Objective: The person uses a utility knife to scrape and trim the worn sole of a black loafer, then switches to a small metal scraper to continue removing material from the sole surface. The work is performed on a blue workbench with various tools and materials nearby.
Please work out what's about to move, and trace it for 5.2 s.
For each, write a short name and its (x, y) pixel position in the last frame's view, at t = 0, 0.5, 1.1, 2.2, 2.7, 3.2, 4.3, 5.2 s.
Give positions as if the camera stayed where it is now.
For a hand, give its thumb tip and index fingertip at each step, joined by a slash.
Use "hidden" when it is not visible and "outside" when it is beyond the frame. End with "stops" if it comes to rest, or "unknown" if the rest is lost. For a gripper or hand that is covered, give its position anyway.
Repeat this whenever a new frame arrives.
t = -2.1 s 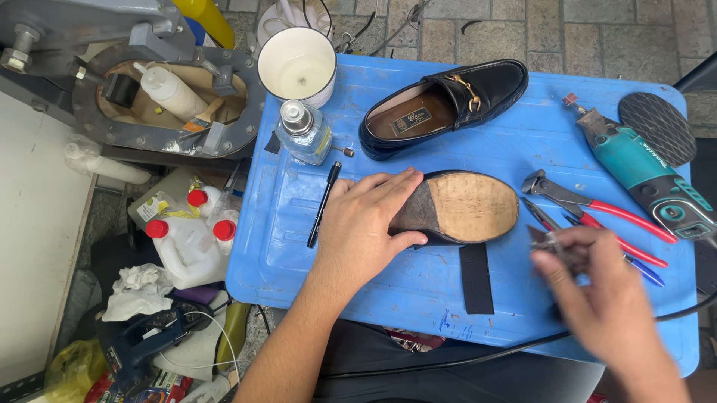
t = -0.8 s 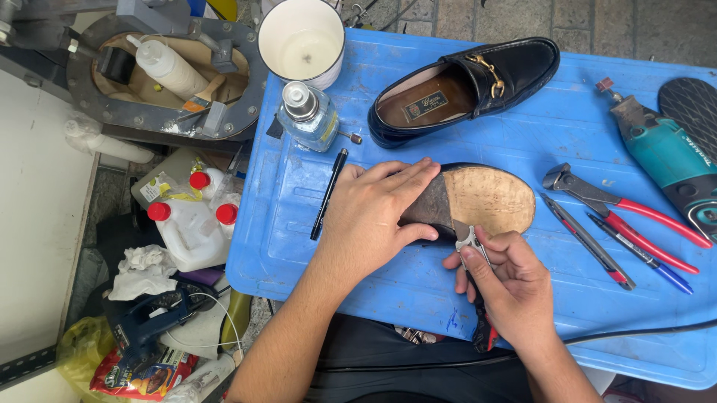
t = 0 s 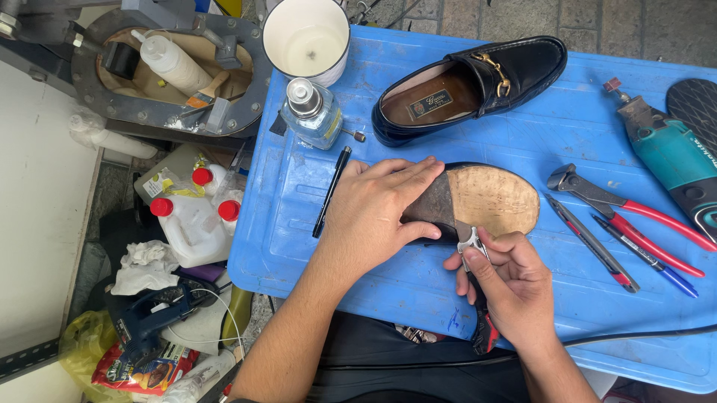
right hand: (472, 254)/(471, 239) (477, 257)/(481, 238) (477, 253)/(480, 236) (473, 258)/(478, 238) (463, 259)/(479, 242) (456, 258)/(471, 241) (458, 258)/(471, 241) (460, 263)/(472, 244)

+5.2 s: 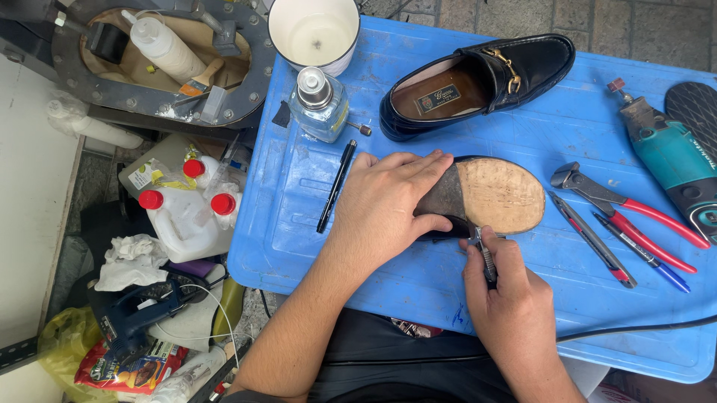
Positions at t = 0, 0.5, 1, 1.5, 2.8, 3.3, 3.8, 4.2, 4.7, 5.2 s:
right hand: (472, 255)/(485, 237) (468, 239)/(485, 226) (475, 249)/(489, 233) (476, 260)/(491, 241) (469, 252)/(481, 235) (473, 241)/(493, 229) (472, 250)/(489, 234) stops

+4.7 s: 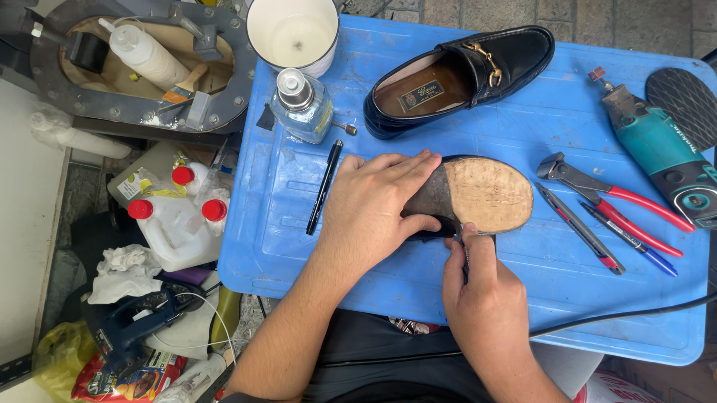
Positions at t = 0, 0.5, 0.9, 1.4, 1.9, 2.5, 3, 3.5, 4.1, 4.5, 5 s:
red and black utility knife: (467, 271) (466, 275) (469, 269) (473, 276) (476, 281) (482, 282) (499, 285) (520, 276) stops
left hand: (438, 231)/(433, 155) (437, 230)/(432, 155) (437, 229)/(431, 154) (437, 230)/(431, 153) (435, 231)/(434, 157) (435, 234)/(436, 157) (435, 233)/(438, 156) (437, 244)/(446, 164) stops
right hand: (453, 248)/(467, 236) (454, 252)/(469, 242) (454, 247)/(469, 231) (461, 241)/(478, 226) (464, 247)/(470, 228) (467, 249)/(467, 229) (480, 251)/(473, 232) (488, 243)/(481, 221) (482, 245)/(476, 222) (479, 249)/(471, 229) (485, 248)/(475, 225)

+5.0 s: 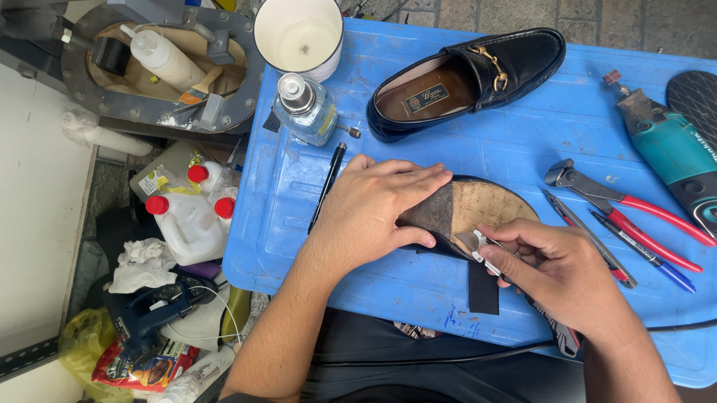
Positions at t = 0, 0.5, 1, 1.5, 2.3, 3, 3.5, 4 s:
red and black utility knife: (521, 288) (530, 282) (530, 280) (525, 278) (524, 278) (534, 273) (536, 269) (534, 262)
left hand: (435, 252)/(447, 173) (448, 247)/(434, 176) (450, 203)/(438, 180) (453, 191)/(441, 178) (452, 196)/(442, 176) (448, 253)/(448, 243) (463, 239)/(455, 235) (455, 247)/(441, 169)
right hand: (486, 257)/(478, 233) (510, 244)/(504, 224) (518, 247)/(513, 222) (485, 266)/(480, 236) (483, 263)/(477, 231) (518, 237)/(513, 214) (526, 226)/(524, 207) (523, 230)/(528, 205)

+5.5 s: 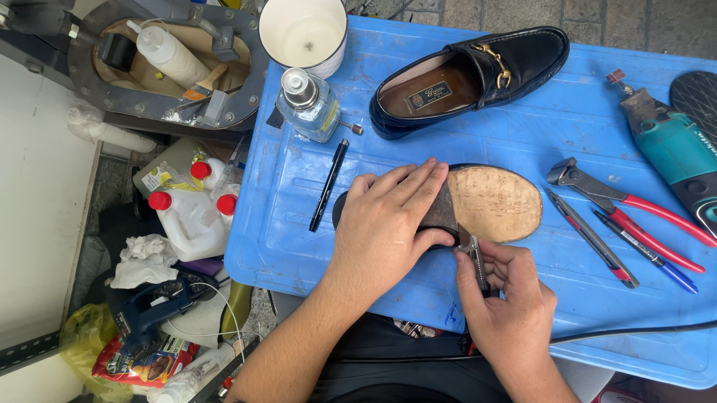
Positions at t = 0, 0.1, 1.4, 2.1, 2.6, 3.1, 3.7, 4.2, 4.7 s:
red and black utility knife: (481, 283) (479, 284) (474, 283) (468, 290) (463, 290) (468, 291) (472, 291) (469, 290) (502, 292)
left hand: (454, 244)/(438, 162) (452, 244)/(437, 162) (444, 244)/(430, 165) (443, 244)/(428, 163) (445, 245)/(430, 165) (446, 243)/(432, 164) (446, 244)/(433, 164) (446, 244)/(433, 165) (448, 242)/(452, 214)
right hand: (459, 258)/(485, 246) (459, 258)/(484, 246) (453, 253)/(472, 251) (465, 249)/(475, 238) (459, 250)/(469, 236) (461, 251)/(470, 235) (463, 251)/(471, 239) (465, 247)/(472, 235) (502, 250)/(514, 232)

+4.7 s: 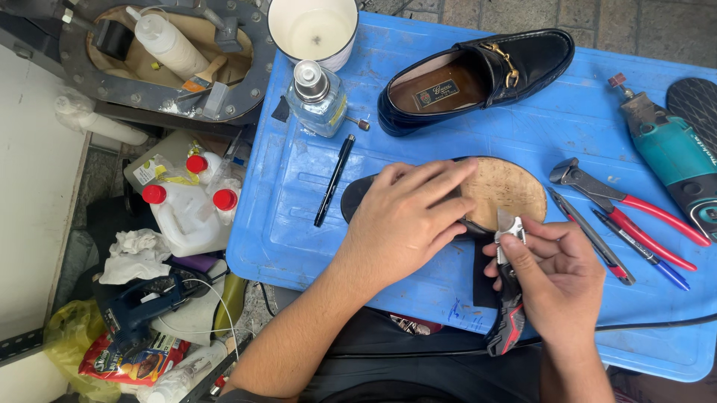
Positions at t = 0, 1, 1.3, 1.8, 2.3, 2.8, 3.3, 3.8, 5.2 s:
red and black utility knife: (510, 283) (517, 278) (502, 280) (494, 273) (491, 272) (491, 271) (484, 267) (483, 260) (490, 283)
left hand: (460, 233)/(464, 206) (465, 219)/(460, 166) (468, 229)/(468, 165) (462, 229)/(458, 161) (460, 227)/(456, 160) (461, 227)/(457, 160) (459, 222)/(457, 159) (460, 221)/(454, 159) (462, 229)/(454, 162)
right hand: (510, 242)/(521, 225) (514, 242)/(524, 225) (494, 253)/(505, 229) (474, 247)/(494, 227) (472, 244)/(494, 226) (470, 244)/(493, 226) (469, 239)/(486, 235) (466, 230)/(492, 223) (482, 248)/(490, 232)

